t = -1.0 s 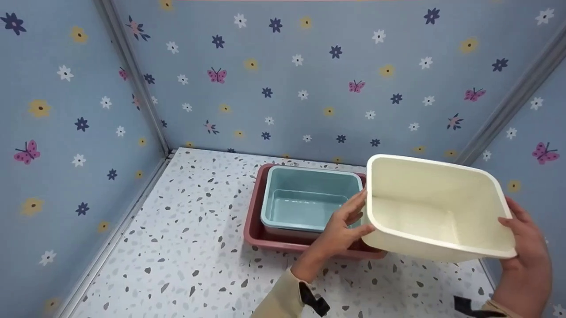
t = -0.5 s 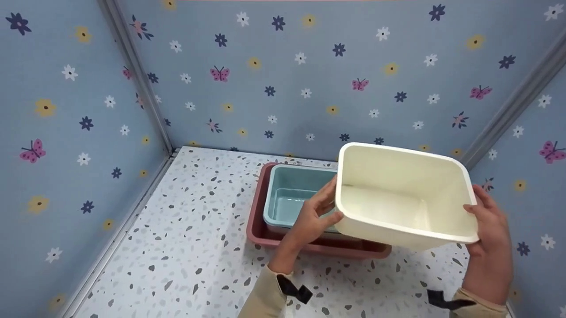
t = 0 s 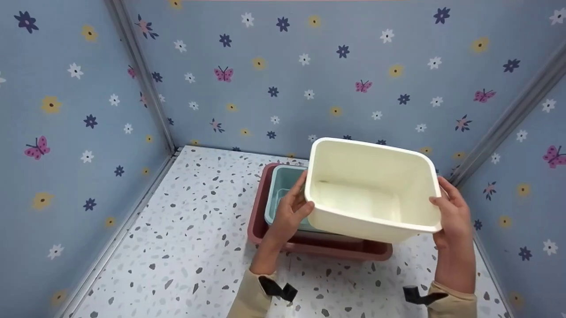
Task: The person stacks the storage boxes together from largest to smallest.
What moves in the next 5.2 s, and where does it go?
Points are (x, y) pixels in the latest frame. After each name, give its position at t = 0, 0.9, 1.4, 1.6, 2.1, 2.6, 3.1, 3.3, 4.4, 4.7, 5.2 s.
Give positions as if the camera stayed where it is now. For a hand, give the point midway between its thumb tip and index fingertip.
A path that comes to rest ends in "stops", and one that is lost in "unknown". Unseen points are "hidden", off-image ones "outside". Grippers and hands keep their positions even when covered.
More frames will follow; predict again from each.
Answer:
cream plastic storage box: (372, 191) (338, 186) (331, 183) (328, 181) (326, 185) (325, 186) (324, 188) (324, 189) (319, 193) stops
left hand: (303, 182) (271, 175) (266, 172) (265, 172) (266, 174) (266, 173) (267, 174) (268, 177) (263, 184) (263, 187) (265, 188)
right hand: (425, 181) (390, 175) (381, 171) (379, 169) (373, 174) (370, 179) (368, 185) (368, 186) (362, 193) stops

